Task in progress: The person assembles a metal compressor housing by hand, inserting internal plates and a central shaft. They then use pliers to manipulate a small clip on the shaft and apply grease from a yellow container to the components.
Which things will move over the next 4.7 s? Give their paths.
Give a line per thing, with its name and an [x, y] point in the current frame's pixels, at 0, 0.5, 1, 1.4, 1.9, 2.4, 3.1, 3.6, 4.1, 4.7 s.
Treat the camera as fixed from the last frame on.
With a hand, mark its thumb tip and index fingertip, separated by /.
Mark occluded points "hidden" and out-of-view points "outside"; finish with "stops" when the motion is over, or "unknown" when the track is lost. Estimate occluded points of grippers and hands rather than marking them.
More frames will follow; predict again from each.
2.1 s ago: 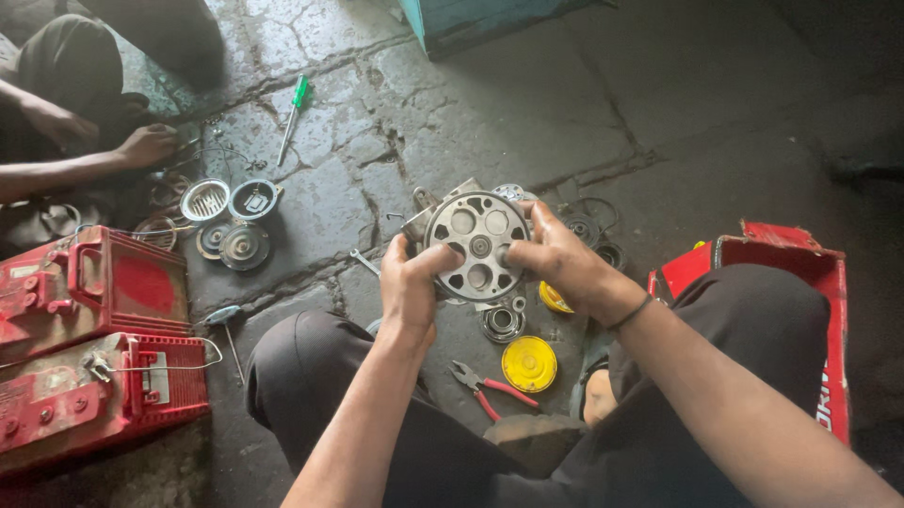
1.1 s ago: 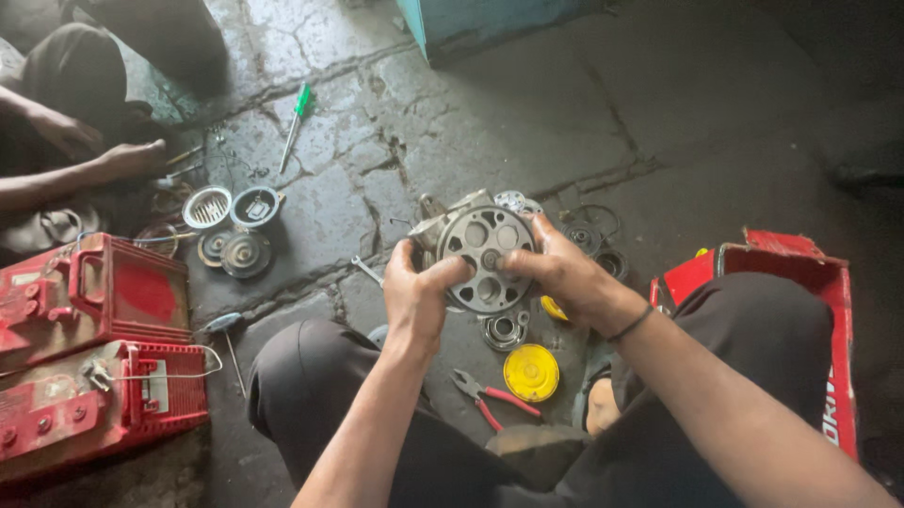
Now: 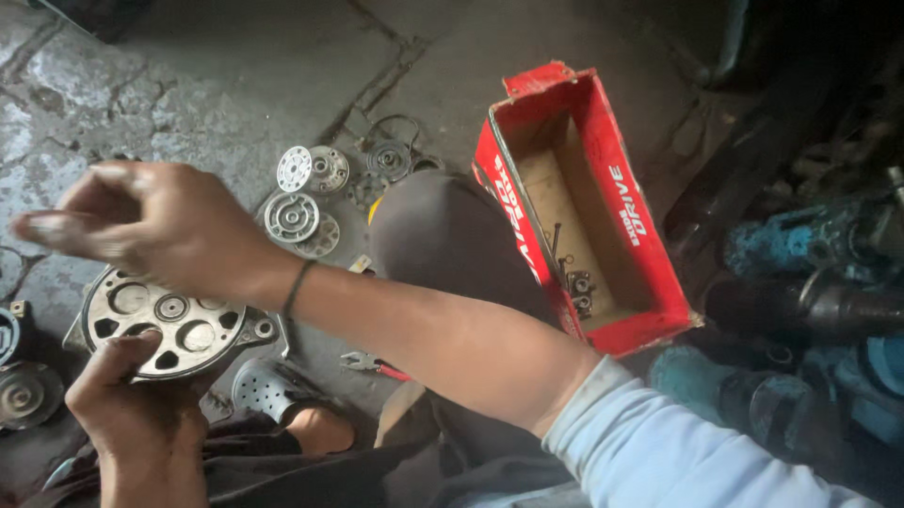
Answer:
metal compressor housing with shaft: [169, 310] [166, 321] [211, 287] [165, 309] [172, 330] [180, 335] [193, 397] [180, 408] [151, 438] [128, 373]
left hand: [139, 339]/[154, 316] [164, 346]/[158, 311] [187, 311]/[199, 280] [141, 346]/[147, 301] [103, 367]/[135, 330] [126, 381]/[161, 336] [76, 412]/[137, 350] [259, 347]/[190, 324] [123, 398]/[180, 328] outside/[77, 308]
right hand: [40, 226]/[75, 239] outside/[85, 204] [296, 80]/[291, 97] [159, 262]/[169, 217] [190, 323]/[213, 253] [174, 353]/[201, 243] [217, 212]/[219, 221] [163, 387]/[140, 358] [174, 388]/[149, 383] [217, 318]/[176, 309]

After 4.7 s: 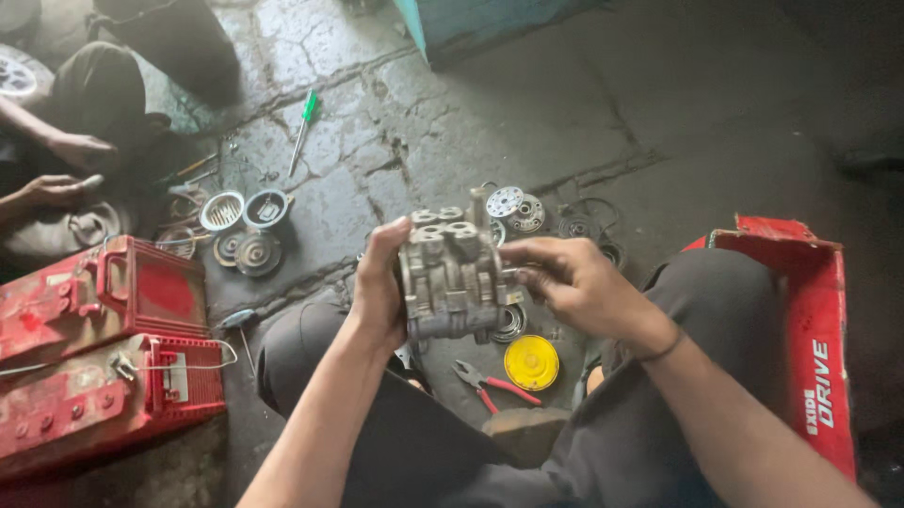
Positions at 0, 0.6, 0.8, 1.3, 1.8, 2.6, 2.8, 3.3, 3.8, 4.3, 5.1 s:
metal compressor housing with shaft: [452, 278] [459, 279] [445, 274] [440, 276] [395, 282] [361, 301] [346, 302] [367, 305] [367, 289] [356, 280] [368, 276]
red-handled pliers: [486, 384] [486, 384] [486, 384] [486, 384] [486, 384] [486, 384] [486, 384] [495, 362] [471, 264] [508, 182] [506, 178]
left hand: [394, 219]/[449, 222] [413, 220]/[463, 233] [396, 217]/[455, 226] [393, 219]/[446, 223] [344, 239]/[397, 232] [291, 295]/[338, 276] [286, 298]/[331, 278] [286, 295]/[331, 278] [301, 259]/[347, 239] [304, 241]/[346, 226] [311, 233]/[366, 222]
right hand: [520, 278]/[499, 256] [521, 270]/[506, 277] [520, 269]/[498, 254] [537, 259]/[537, 244] [481, 237]/[461, 231] [493, 356]/[498, 350] [483, 342]/[489, 340] [500, 343]/[505, 344] [463, 266]/[456, 271] [543, 202]/[552, 182] [533, 187]/[526, 137]

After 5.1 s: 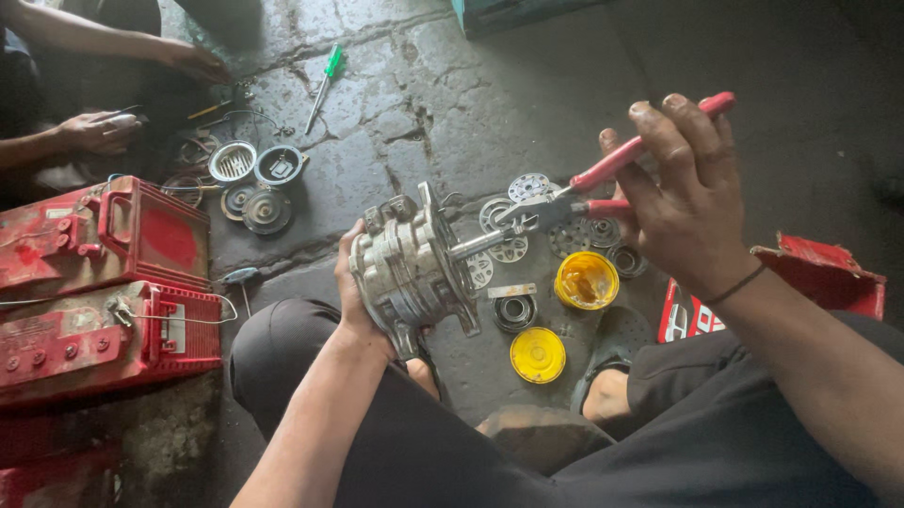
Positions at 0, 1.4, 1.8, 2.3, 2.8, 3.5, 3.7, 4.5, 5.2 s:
metal compressor housing with shaft: [411, 270] [421, 274] [443, 283] [454, 290] [451, 287] [443, 272] [432, 271] [422, 264] [433, 258]
red-handled pliers: [586, 190] [598, 218] [638, 260] [634, 281] [608, 305] [594, 331] [591, 328] [578, 311] [562, 294]
left hand: [358, 217]/[417, 213] [375, 215]/[436, 218] [387, 216]/[464, 241] [420, 248]/[471, 252] [413, 259]/[461, 250] [404, 265]/[451, 249] [392, 270]/[436, 242] [393, 284]/[397, 219] [424, 283]/[380, 218]
right hand: [598, 200]/[603, 147] [617, 197]/[641, 179] [624, 247]/[653, 209] [629, 265]/[640, 250] [603, 320]/[592, 295] [569, 358]/[559, 339] [557, 353]/[547, 327] [563, 368]/[530, 308] [541, 331]/[516, 290]

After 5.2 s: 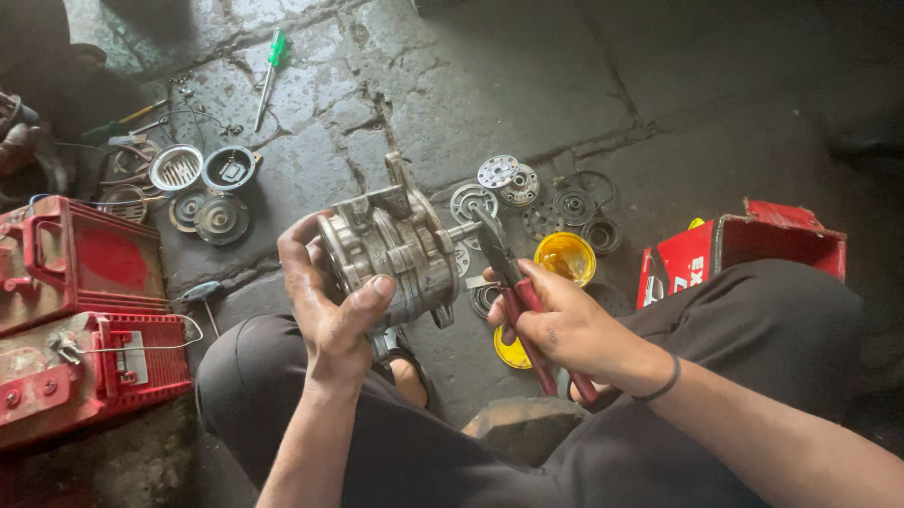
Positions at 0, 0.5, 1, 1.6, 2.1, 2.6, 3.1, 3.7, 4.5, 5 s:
metal compressor housing with shaft: [391, 254] [385, 252] [392, 253] [403, 265] [400, 245] [402, 267] [405, 242] [410, 273] [408, 259] [415, 258]
red-handled pliers: [518, 289] [514, 254] [518, 239] [527, 237] [519, 260] [527, 240] [521, 249] [529, 237] [525, 249] [524, 283]
left hand: [381, 283]/[331, 215] [360, 273]/[333, 215] [344, 252]/[395, 221] [330, 243]/[407, 226] [385, 279]/[331, 218] [339, 252]/[400, 219] [397, 282]/[339, 216] [344, 250]/[416, 232] [374, 278]/[361, 227] [435, 308]/[349, 232]
right hand: [514, 317]/[486, 277] [497, 273]/[502, 260] [503, 257]/[508, 243] [520, 249]/[528, 220] [500, 277]/[500, 264] [517, 255]/[530, 230] [504, 267]/[511, 264] [517, 249]/[535, 227] [507, 266]/[517, 256] [513, 298]/[492, 274]

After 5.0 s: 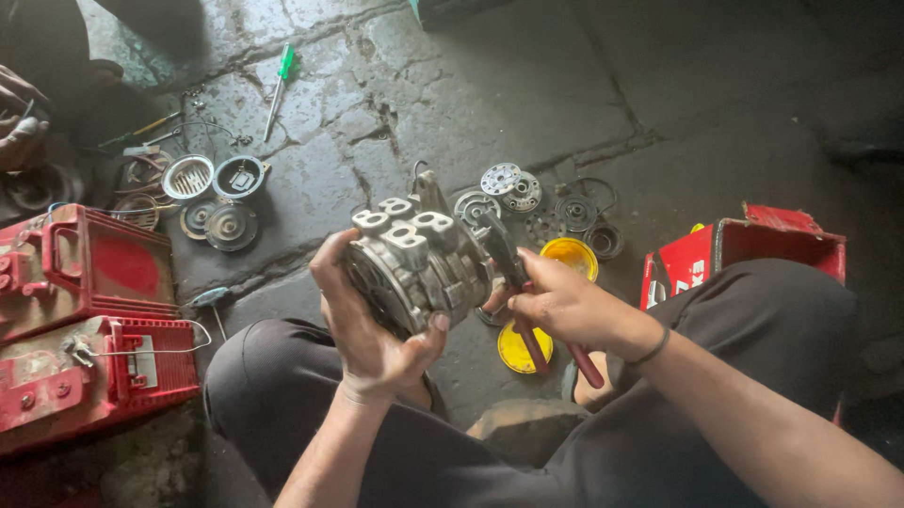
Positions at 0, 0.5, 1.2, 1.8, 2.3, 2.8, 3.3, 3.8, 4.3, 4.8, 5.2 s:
metal compressor housing with shaft: [418, 264] [423, 268] [407, 264] [419, 196] [422, 208] [423, 193] [413, 203] [407, 225] [386, 226] [391, 220] [393, 219]
red-handled pliers: [523, 289] [524, 299] [506, 242] [523, 262] [504, 185] [512, 224] [498, 191] [500, 199] [547, 207] [540, 229] [530, 228]
left hand: [437, 311]/[355, 239] [451, 322]/[361, 237] [371, 268]/[374, 233] [411, 219]/[357, 175] [380, 186]/[386, 171] [395, 201]/[370, 178] [388, 208]/[365, 176] [353, 196]/[423, 197] [334, 198]/[386, 186] [341, 199]/[386, 185] [342, 198]/[388, 191]
right hand: [512, 303]/[492, 281] [509, 306]/[494, 294] [495, 253]/[498, 242] [481, 225]/[485, 240] [489, 195]/[501, 188] [482, 211]/[485, 219] [482, 204]/[496, 193] [486, 211]/[499, 201] [540, 196]/[528, 185] [520, 235]/[506, 230] [530, 257]/[490, 240]

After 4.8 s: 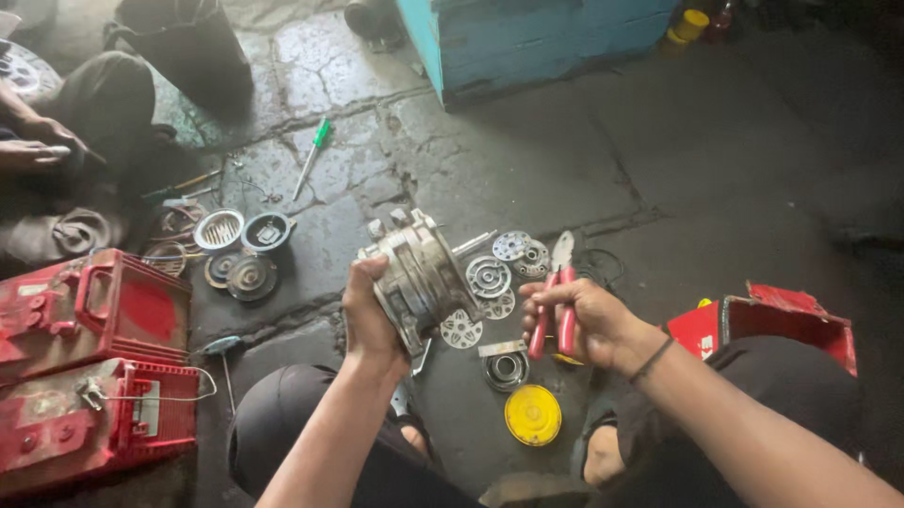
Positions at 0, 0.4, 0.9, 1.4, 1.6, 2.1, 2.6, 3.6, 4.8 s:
metal compressor housing with shaft: [420, 277] [421, 275] [418, 270] [431, 272] [438, 276] [439, 276] [429, 287] [439, 319] [451, 283]
red-handled pliers: [557, 289] [548, 288] [530, 305] [526, 316] [535, 319] [548, 321] [544, 320] [547, 305] [555, 337]
left hand: [377, 256]/[416, 243] [378, 255]/[417, 248] [386, 266]/[385, 251] [430, 310]/[375, 239] [445, 328]/[382, 239] [434, 313]/[381, 235] [376, 277]/[408, 260] [394, 277]/[448, 282] [456, 332]/[399, 248]
right hand: [537, 294]/[523, 288] [549, 316]/[508, 297] [552, 355]/[499, 314] [541, 368]/[495, 331] [552, 366]/[506, 341] [552, 380]/[543, 359] [543, 358]/[537, 323] [571, 314]/[561, 278] [551, 386]/[539, 359]

